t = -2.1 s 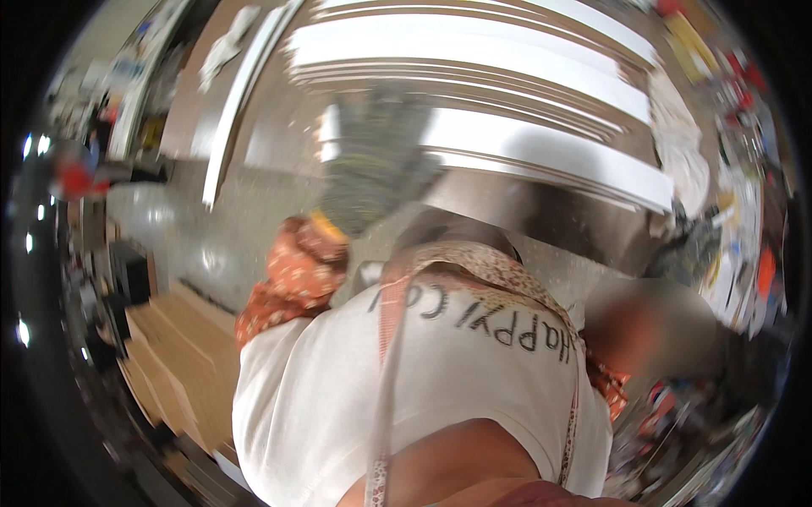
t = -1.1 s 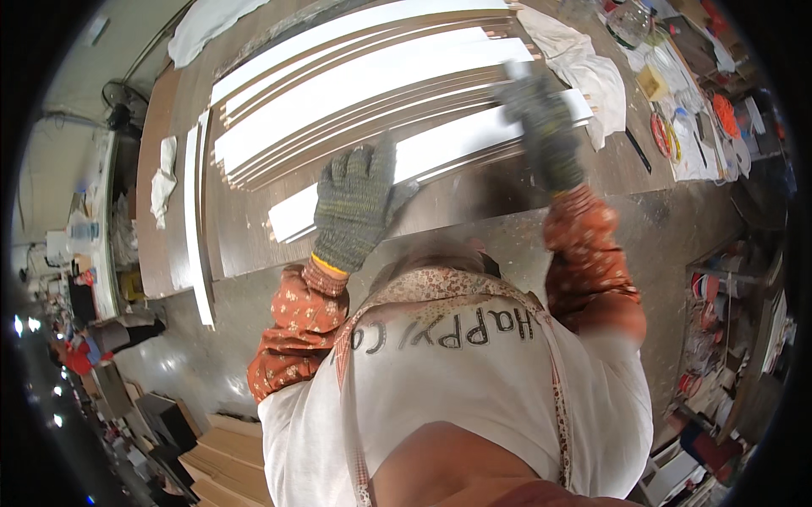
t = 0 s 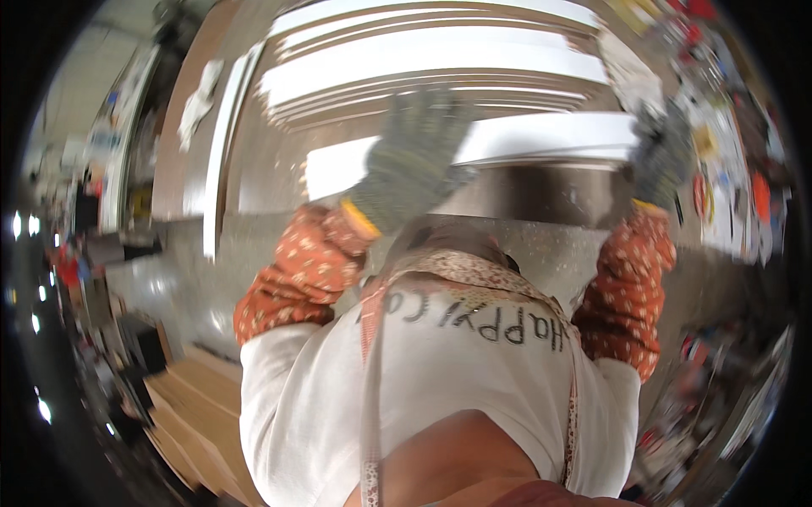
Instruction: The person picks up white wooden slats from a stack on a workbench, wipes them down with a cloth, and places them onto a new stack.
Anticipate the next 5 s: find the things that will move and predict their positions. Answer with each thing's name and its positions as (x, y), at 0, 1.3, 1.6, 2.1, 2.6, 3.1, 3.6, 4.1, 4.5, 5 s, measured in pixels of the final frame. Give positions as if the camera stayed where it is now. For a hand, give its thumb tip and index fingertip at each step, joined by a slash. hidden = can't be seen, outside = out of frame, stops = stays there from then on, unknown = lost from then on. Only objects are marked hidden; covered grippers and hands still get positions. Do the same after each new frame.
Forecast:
white wooden slat with dowels: (480, 139) (473, 134) (479, 67) (431, 91) (430, 91) (424, 88) stops
small metal scraper blade: hidden (691, 143) (655, 138) (560, 134) (506, 214) (514, 201) (507, 222) (513, 227) (516, 216) (524, 232)
left hand: (478, 174)/(465, 101) (488, 154)/(499, 98) (477, 60)/(516, 26) (491, 163)/(492, 121) (447, 130)/(467, 110) (452, 131)/(471, 115) (441, 133)/(462, 113) (443, 135)/(466, 113) (446, 131)/(477, 112) (437, 132)/(469, 108)
right hand: (671, 109)/(660, 97) (682, 167)/(675, 150) (667, 173)/(654, 149) (554, 190)/(553, 169) (523, 226)/(513, 214) (533, 221)/(524, 199) (531, 224)/(520, 204) (540, 219)/(527, 209) (535, 215)/(524, 193) (542, 234)/(536, 203)

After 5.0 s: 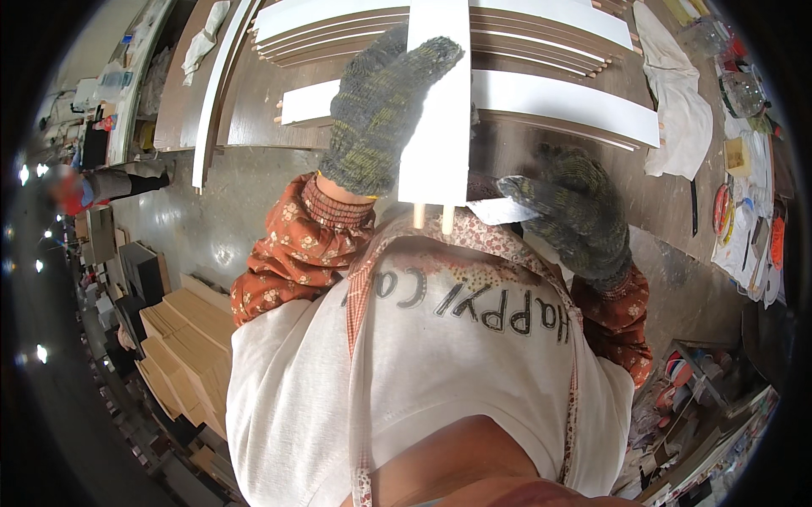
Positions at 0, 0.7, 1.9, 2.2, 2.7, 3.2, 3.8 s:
white wooden slat with dowels: (439, 30) (441, 30) (358, 31) (210, 71) (231, 77) (238, 57) (249, 55)
small metal scraper blade: (499, 210) (507, 192) (590, 151) (582, 120) (559, 117) (519, 112) (497, 125)
left hand: (414, 75)/(453, 50) (441, 76)/(460, 46) (383, 78)/(374, 65) (228, 131)/(204, 117) (252, 125)/(231, 110) (255, 97)/(232, 80) (252, 90)/(225, 70)
right hand: (524, 217)/(519, 178) (556, 192)/(545, 161) (602, 155)/(577, 142) (567, 134)/(567, 120) (536, 132)/(548, 117) (517, 121)/(518, 108) (495, 145)/(503, 124)

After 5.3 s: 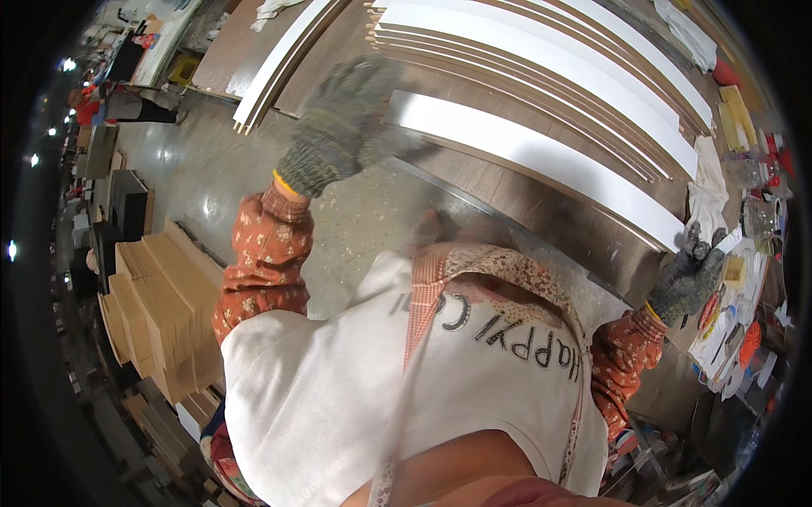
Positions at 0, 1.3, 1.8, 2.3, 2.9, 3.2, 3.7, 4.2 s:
white wooden slat with dowels: (552, 158) (589, 82) (593, 80) stops
small metal scraper blade: (730, 241) (569, 229) (577, 223) (567, 222) (579, 212) (578, 217) (578, 224) (579, 232)
left hand: (423, 143)/(412, 67) (562, 124)/(603, 105) (558, 120)/(608, 119) (559, 127)/(608, 117) (557, 107)/(610, 120) (563, 113)/(611, 119) (571, 133)/(615, 119) (570, 132)/(618, 122)
right hand: (708, 251)/(719, 236) (582, 256)/(589, 231) (590, 251)/(601, 226) (586, 251)/(591, 226) (603, 234)/(604, 212) (603, 240)/(605, 215) (600, 250)/(607, 226) (609, 252)/(613, 231)

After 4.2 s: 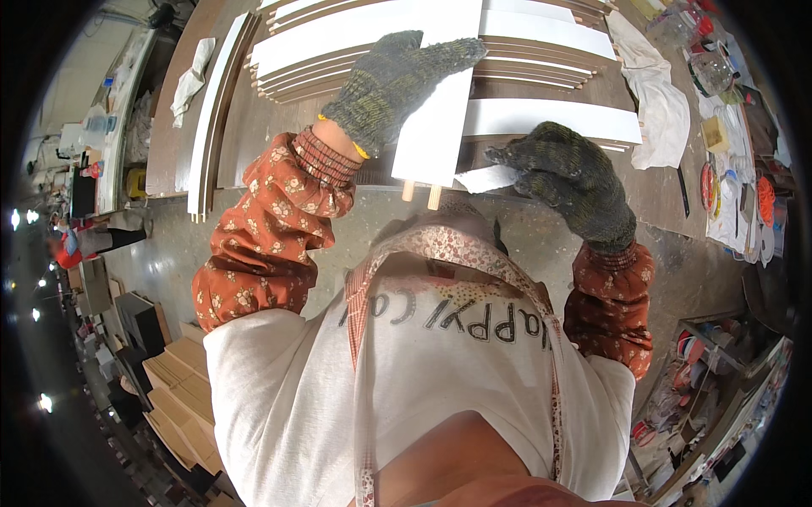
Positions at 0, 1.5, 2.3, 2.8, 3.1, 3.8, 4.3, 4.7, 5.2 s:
white wooden slat with dowels: (452, 25) (435, 7) (423, 12) (400, 97) (391, 106) (504, 54) (490, 58) (480, 98) (411, 26)
small metal scraper blade: (485, 179) (502, 170) (419, 119) hidden outside (685, 130) (671, 162) (658, 168) (539, 170)
left hand: (436, 90)/(473, 52) (416, 54)/(446, 26) (411, 134)/(429, 115) (327, 248)/(343, 211) (306, 255)/(323, 219) outside (517, 131)/(522, 108) (538, 123)/(538, 96) (429, 51)/(431, 27)
right hand: (531, 181)/(518, 159) (534, 180)/(528, 155) (464, 126)/(438, 108) unknown

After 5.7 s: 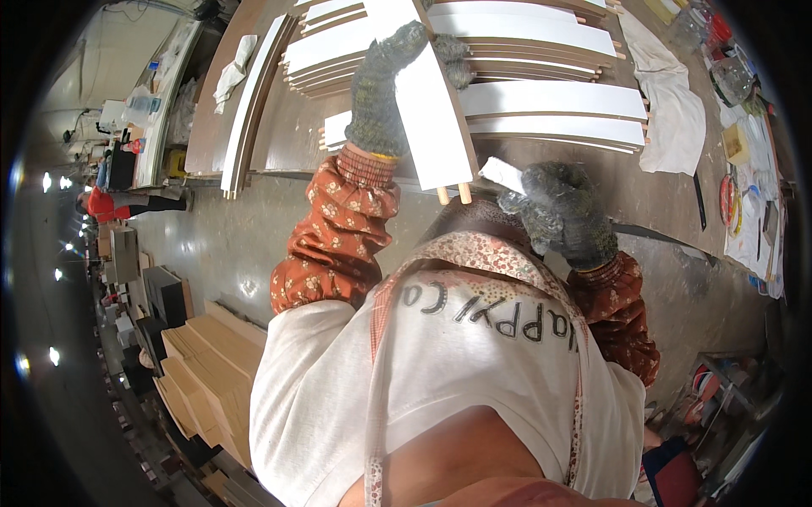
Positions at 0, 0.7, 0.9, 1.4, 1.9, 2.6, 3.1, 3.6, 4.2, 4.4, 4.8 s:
white wooden slat with dowels: (402, 32) (361, 25) (359, 22) (349, 18) (333, 20) (314, 36) (303, 37) (295, 39) (275, 56) (268, 65) (251, 85)
small metal scraper blade: (502, 175) (481, 167) (495, 149) (478, 166) (461, 156) (471, 137) (470, 129) (470, 115) (461, 119) (456, 109) (434, 111)
left hand: (425, 67)/(434, 38) (355, 29)/(385, 24) (355, 27)/(390, 25) (347, 19)/(380, 10) (327, 19)/(363, 7) (311, 29)/(336, 20) (329, 51)/(327, 23) (284, 64)/(303, 35) (296, 67)/(295, 42) (303, 60)/(293, 37) (275, 82)/(278, 60)
right hand: (520, 192)/(513, 176) (512, 191)/(504, 170) (516, 188)/(512, 156) (494, 190)/(488, 154) (486, 183)/(474, 142) (499, 177)/(497, 149) (494, 165)/(494, 135) (499, 145)/(494, 109) (487, 142)/(484, 107) (483, 133)/(477, 103) (465, 134)/(461, 101)

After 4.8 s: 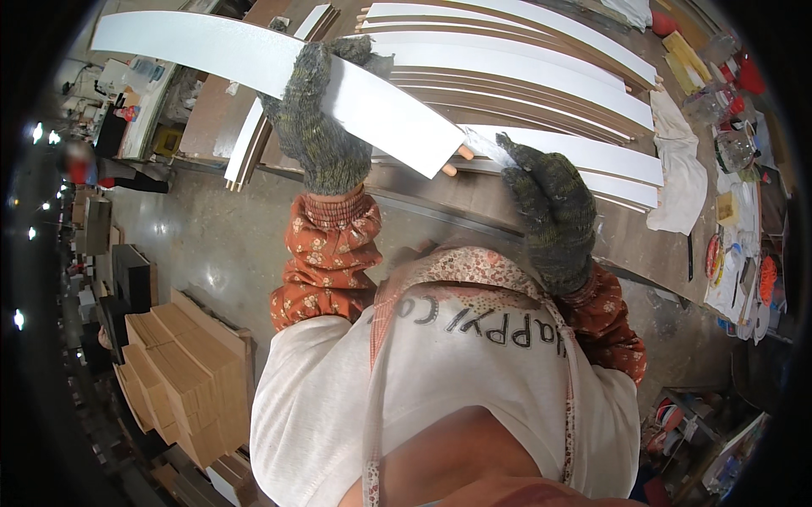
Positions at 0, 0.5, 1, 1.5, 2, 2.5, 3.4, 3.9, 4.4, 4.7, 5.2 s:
white wooden slat with dowels: (289, 68) (267, 75) (284, 85) (312, 92) (327, 83) (406, 55) (405, 46) (368, 51) (368, 45) (347, 38) (287, 79)
small metal scraper blade: (487, 147) (476, 139) (457, 152) (454, 155) (439, 159) (439, 156) (408, 163) (450, 141) (433, 167) (418, 167) (487, 94)
left hand: (319, 72)/(324, 48) (290, 80)/(300, 52) (308, 91)/(301, 70) (302, 84)/(317, 69) (334, 83)/(336, 64) (405, 74)/(429, 59) (409, 65)/(425, 42) (379, 67)/(400, 45) (387, 57)/(400, 42) (389, 66)/(389, 51) (307, 120)/(293, 100)
right hand: (513, 177)/(517, 144) (496, 183)/(505, 138) (494, 181)/(484, 158) (490, 176)/(477, 158) (484, 160)/(461, 144) (469, 149)/(432, 123) (448, 137)/(406, 121) (489, 129)/(462, 121) (482, 169)/(452, 155) (472, 162)/(443, 153) (516, 86)/(494, 90)

